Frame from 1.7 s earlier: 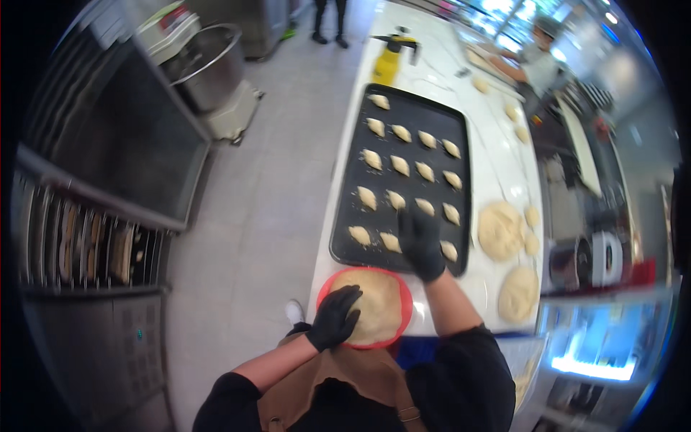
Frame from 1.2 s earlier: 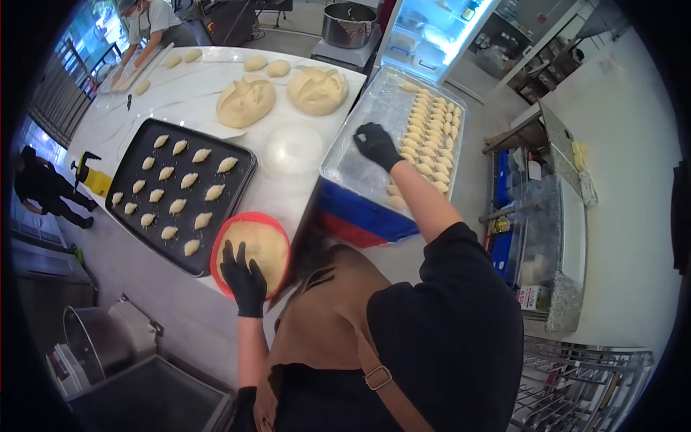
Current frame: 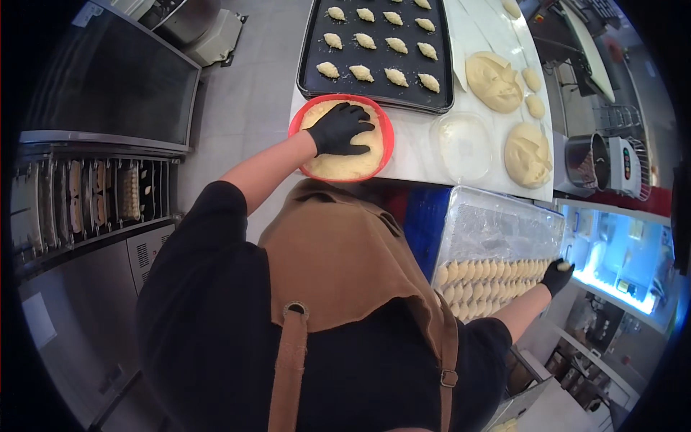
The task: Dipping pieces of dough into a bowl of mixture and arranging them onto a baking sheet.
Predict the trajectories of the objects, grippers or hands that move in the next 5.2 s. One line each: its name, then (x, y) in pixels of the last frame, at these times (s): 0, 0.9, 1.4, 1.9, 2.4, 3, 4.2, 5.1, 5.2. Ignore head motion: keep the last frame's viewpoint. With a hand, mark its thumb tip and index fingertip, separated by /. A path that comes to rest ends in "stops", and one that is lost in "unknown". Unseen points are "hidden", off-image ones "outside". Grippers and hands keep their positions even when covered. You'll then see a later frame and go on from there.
small crescent-shaped dough piece: (564, 266) hidden hidden (348, 129) (342, 137) (330, 136) outside outside outside
left hand: (363, 147)/(371, 127) (318, 116)/(326, 106) (312, 115)/(320, 106) (325, 130)/(331, 110) (340, 149)/(345, 129) (340, 147)/(337, 131) (348, 172)/(351, 148) (332, 158)/(350, 129) (332, 155)/(349, 126)
right hand: (560, 257)/(567, 259) (328, 161)/(339, 134) (336, 165)/(341, 138) (352, 133)/(354, 124) (357, 133)/(354, 131) (355, 137)/(360, 128) outside (540, 265)/(540, 271) (542, 264)/(540, 271)

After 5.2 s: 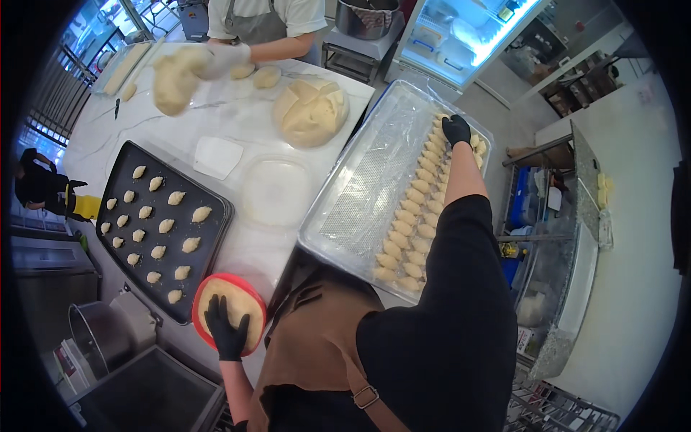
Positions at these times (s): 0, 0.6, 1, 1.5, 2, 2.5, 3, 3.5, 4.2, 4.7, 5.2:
small crescent-shaped dough piece: hidden hidden (304, 175) (223, 311) (225, 306) (226, 304) (233, 307) (205, 311) (210, 302) (213, 314) (219, 313)
left hand: (246, 318)/(225, 298) (255, 302)/(232, 284) (249, 311)/(235, 295) (206, 322)/(200, 313) (202, 319)/(201, 310) (206, 325)/(198, 316) (237, 321)/(225, 308) (214, 317)/(203, 307) (227, 317)/(218, 304) (222, 322)/(212, 308) (225, 321)/(209, 308)
right hand: (442, 118)/(449, 121) (432, 122)/(427, 117) (315, 178)/(301, 172) (235, 319)/(222, 307) (242, 322)/(229, 308) (233, 302)/(227, 293) (240, 306)/(237, 294) (235, 318)/(226, 304) (216, 308)/(212, 297) (219, 308)/(217, 305) (219, 301)/(220, 299)

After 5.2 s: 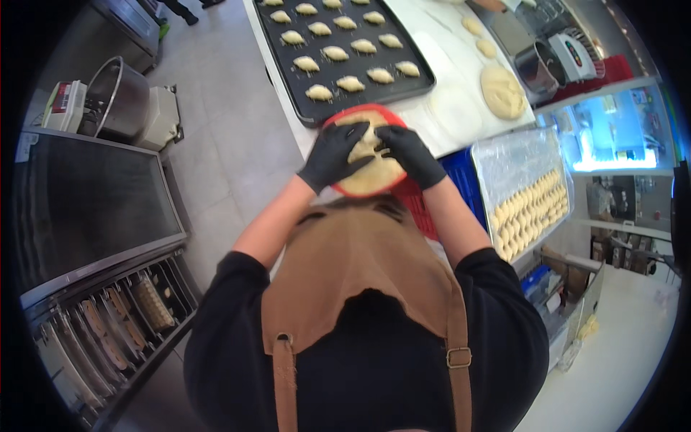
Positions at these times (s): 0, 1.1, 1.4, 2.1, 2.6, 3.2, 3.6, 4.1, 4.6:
small crescent-shaped dough piece: (366, 146) (361, 157) (360, 144) (362, 112) (330, 146) (364, 147) (362, 145) (352, 156) (364, 135)
left hand: (368, 156)/(366, 133) (364, 165)/(356, 152) (363, 158)/(356, 140) (366, 150)/(346, 127) (334, 159)/(325, 143) (362, 160)/(359, 146) (361, 158)/(359, 144) (349, 162)/(350, 149) (365, 150)/(354, 123)
right hand: (382, 137)/(375, 139) (374, 160)/(376, 141) (388, 132)/(375, 132) (371, 111)/(361, 109) (373, 167)/(363, 149) (384, 138)/(373, 131) (387, 132)/(379, 127) (384, 141)/(381, 141) (375, 128)/(366, 129)

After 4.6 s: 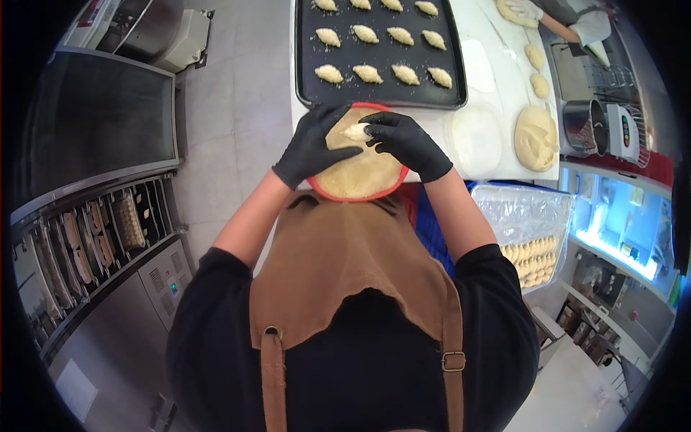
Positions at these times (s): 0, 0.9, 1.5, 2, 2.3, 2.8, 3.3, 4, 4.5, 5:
small crescent-shaped dough piece: (357, 132) outside outside outside outside outside outside hidden hidden hidden
small crescent-shaped dough piece: hidden hidden hidden hidden hidden hidden hidden (546, 189) (373, 137) (372, 143)
left hand: (354, 147)/(352, 114) (357, 178)/(349, 156) (355, 178)/(349, 156) (342, 165)/(342, 147) (311, 140)/(324, 132) (342, 155)/(355, 137) (320, 145)/(324, 127) (363, 163)/(377, 139) (347, 143)/(354, 127) (339, 134)/(348, 121)
right hand: (374, 128)/(364, 124) outside outside outside (368, 154)/(367, 143) (541, 250)/(542, 251) (538, 219)/(541, 224) (538, 194)/(542, 181) (368, 148)/(374, 130) (349, 169)/(357, 146)

